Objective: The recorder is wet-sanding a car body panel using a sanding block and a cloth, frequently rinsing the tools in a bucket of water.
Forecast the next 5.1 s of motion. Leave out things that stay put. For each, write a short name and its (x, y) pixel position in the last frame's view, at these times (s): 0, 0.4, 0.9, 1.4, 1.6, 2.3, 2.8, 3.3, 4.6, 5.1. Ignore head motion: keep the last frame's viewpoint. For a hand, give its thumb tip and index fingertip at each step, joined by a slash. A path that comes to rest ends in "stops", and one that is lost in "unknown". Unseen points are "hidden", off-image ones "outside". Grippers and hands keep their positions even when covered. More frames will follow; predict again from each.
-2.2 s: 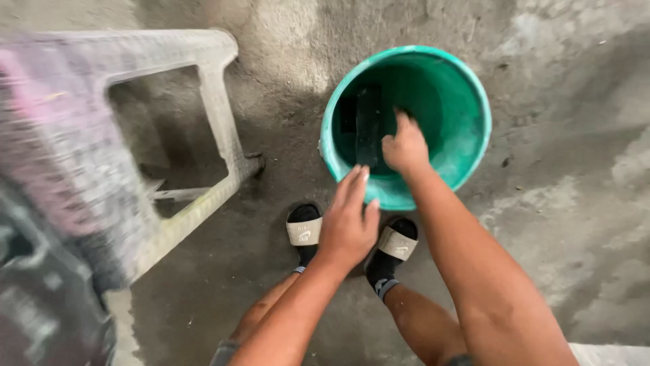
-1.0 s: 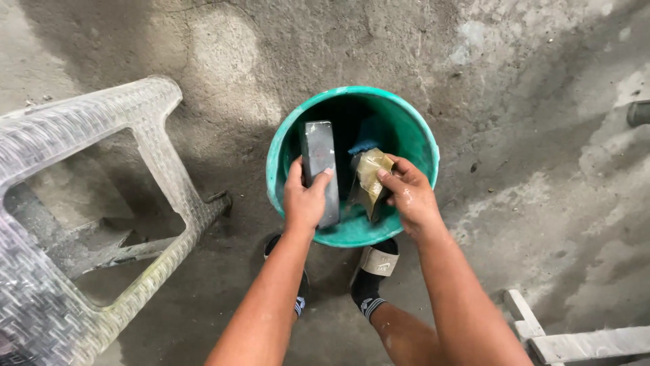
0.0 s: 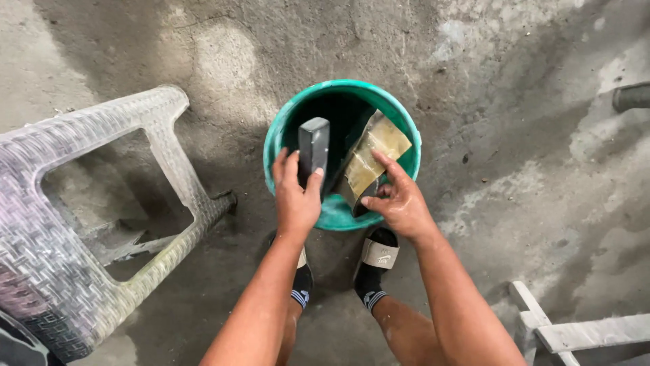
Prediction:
long grey sanding block: (314, 155) (321, 161) (311, 189) (320, 190) (311, 189) (307, 181) hidden hidden (360, 132) (360, 132)
black sandpaper sheet with tan backing: (373, 158) (359, 183) (381, 187) (371, 174) (376, 184) (353, 195) (369, 169) (374, 179) (361, 185) (363, 196)
small black sanding pad: hidden hidden hidden (337, 207) (334, 203) (345, 198) (353, 195) (357, 181) hidden hidden
left hand: (320, 173)/(298, 152) (322, 175)/(304, 157) (299, 164)/(306, 158) (332, 188)/(325, 170) (323, 184)/(318, 170) (316, 170)/(316, 161) (349, 193)/(344, 180) (345, 170)/(340, 165) (325, 179)/(347, 179) (360, 199)/(349, 190)
right hand: (366, 202)/(375, 154) (369, 206)/(385, 152) (372, 194)/(389, 174) (384, 197)/(378, 186) (389, 205)/(374, 188) (359, 193)/(353, 195) (364, 201)/(362, 186) (384, 197)/(400, 168) (371, 198)/(370, 189) (367, 207)/(369, 199)

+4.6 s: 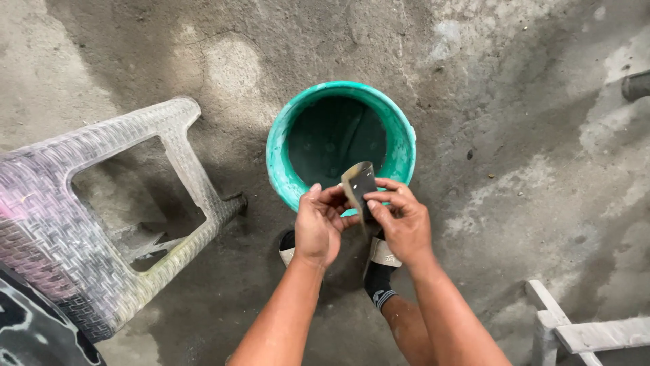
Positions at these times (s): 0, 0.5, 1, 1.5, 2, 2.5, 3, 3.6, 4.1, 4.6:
black sandpaper sheet with tan backing: (361, 191) (364, 200) (372, 183) (375, 173) (386, 235) outside outside outside outside outside
blue cloth: hidden hidden hidden hidden (349, 267) outside outside outside outside outside
left hand: (323, 186)/(346, 185) (361, 204)/(351, 195) (319, 150)/(315, 150) (344, 171)/(340, 164) (331, 274)/(341, 249) outside outside outside outside outside
right hand: (372, 204)/(370, 194) (369, 212)/(371, 203) (382, 200)/(383, 194) (384, 190)/(386, 184) (394, 239)/(398, 228) outside outside outside outside outside

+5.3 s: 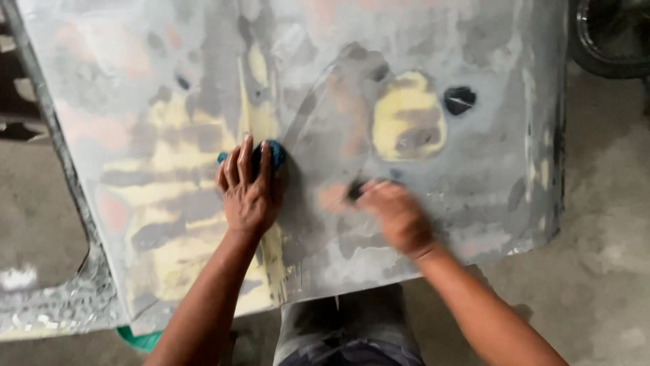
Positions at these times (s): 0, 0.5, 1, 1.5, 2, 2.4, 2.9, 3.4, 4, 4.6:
black sandpaper sheet with tan backing: (361, 190) (454, 173) (506, 171) (496, 175) (445, 99) (349, 286) (306, 253) (306, 247) (415, 140) (357, 157)
blue cloth: (256, 158) (359, 227) (418, 209) (452, 175) (383, 246) (270, 274) (247, 221) (231, 159) (303, 44) (299, 144)
left hand: (281, 175)/(264, 144) (350, 243)/(362, 217) (430, 259)/(452, 232) (485, 217)/(482, 177) (434, 274)/(409, 241) (307, 281)/(285, 260) (290, 236)/(264, 209) (278, 175)/(249, 146) (358, 74)/(327, 34) (339, 165)/(314, 136)
right hand: (372, 207)/(365, 196) (446, 193)/(450, 176) (495, 184)/(501, 169) (496, 188)/(496, 173) (449, 124)/(446, 100) (370, 267)/(352, 268) (322, 254)/(318, 254) (327, 237)/(309, 236) (426, 160)/(419, 143) (385, 159)/(365, 146)

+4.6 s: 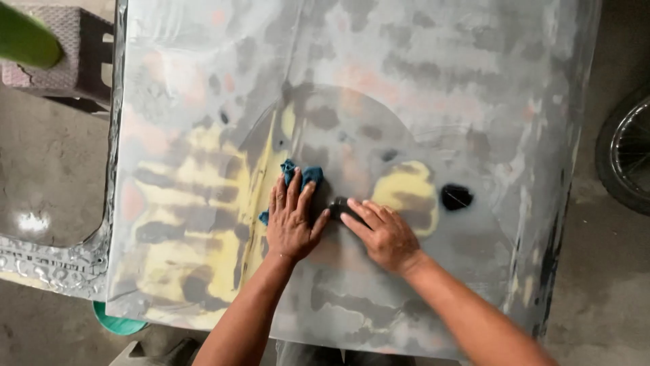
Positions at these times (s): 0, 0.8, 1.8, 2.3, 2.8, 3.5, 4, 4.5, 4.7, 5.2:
black sandpaper sheet with tan backing: (343, 209) (398, 137) (373, 204) (453, 250) (435, 293) (501, 269) (485, 262) (517, 245) (505, 248) (419, 151)
blue cloth: (297, 183) (291, 174) (259, 256) (292, 285) (292, 282) (462, 322) (395, 301) (423, 181) (476, 213) (277, 180)
left hand: (327, 211)/(311, 180) (321, 204)/(307, 169) (296, 283)/(290, 254) (318, 315)/(312, 283) (318, 313)/(310, 281) (477, 365)/(483, 329) (419, 324)/(402, 292) (455, 217)/(446, 183) (485, 250)/(496, 216) (310, 201)/(285, 175)
right hand: (369, 218)/(353, 202) (402, 177)/(394, 160) (384, 226)/(374, 210) (446, 276)/(446, 259) (435, 315)/(440, 298) (502, 286)/(500, 270) (482, 284)/(473, 281) (501, 263)/(495, 249) (498, 268)/(506, 253) (423, 178)/(418, 161)

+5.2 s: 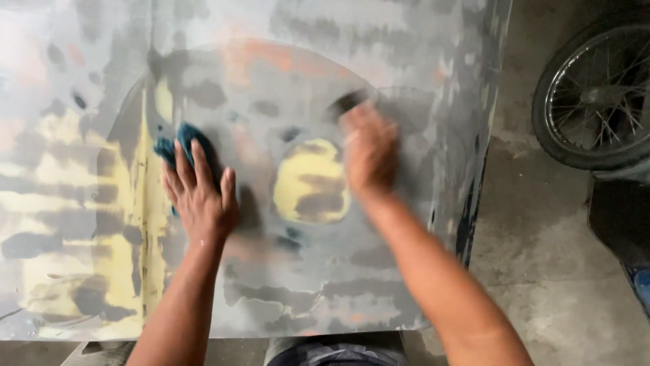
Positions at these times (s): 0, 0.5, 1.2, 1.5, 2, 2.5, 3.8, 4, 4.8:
black sandpaper sheet with tan backing: (349, 105) (343, 106) (398, 132) (352, 218) (313, 211) (360, 232) (384, 205) (395, 207) (334, 193)
blue cloth: (183, 150) (184, 172) (195, 177) (231, 161) (227, 165) (243, 150) (254, 214) (244, 216) (240, 219)
left hand: (229, 172)/(194, 144) (235, 190)/(199, 163) (250, 181)/(204, 160) (284, 176)/(242, 150) (283, 179)/(244, 153) (293, 164)/(254, 136) (298, 236)/(275, 206) (289, 233)/(260, 206) (283, 233)/(254, 206)
right hand: (356, 136)/(348, 117) (353, 136)/(346, 118) (418, 150)/(401, 143) (388, 218)/(369, 209) (343, 216)/(322, 213) (391, 245)/(368, 239) (398, 213)/(389, 208) (416, 213)/(400, 212) (356, 209)/(342, 202)

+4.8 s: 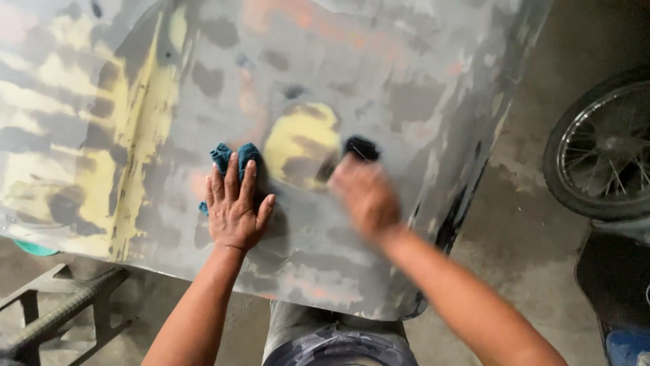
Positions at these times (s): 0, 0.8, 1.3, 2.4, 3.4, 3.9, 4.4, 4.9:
black sandpaper sheet with tan backing: (331, 167) (315, 103) (259, 79) (364, 188) (328, 278) (150, 278) (74, 274) (26, 215)
blue cloth: (234, 166) (155, 161) (160, 157) (228, 112) (263, 279) (118, 330) (58, 308) outside
left hand: (272, 193)/(251, 158) (200, 186)/(170, 155) (188, 191)/(174, 157) (267, 158)/(254, 117) (264, 301)/(273, 284) (106, 336)/(101, 311) (49, 305)/(54, 289) (45, 256)/(13, 228)
right hand: (348, 189)/(336, 178) (331, 125)/(321, 116) (272, 101)/(263, 92) (361, 200)/(366, 184) (327, 286)/(333, 267) (157, 288)/(149, 268) (69, 276)/(64, 253) (34, 215)/(17, 205)

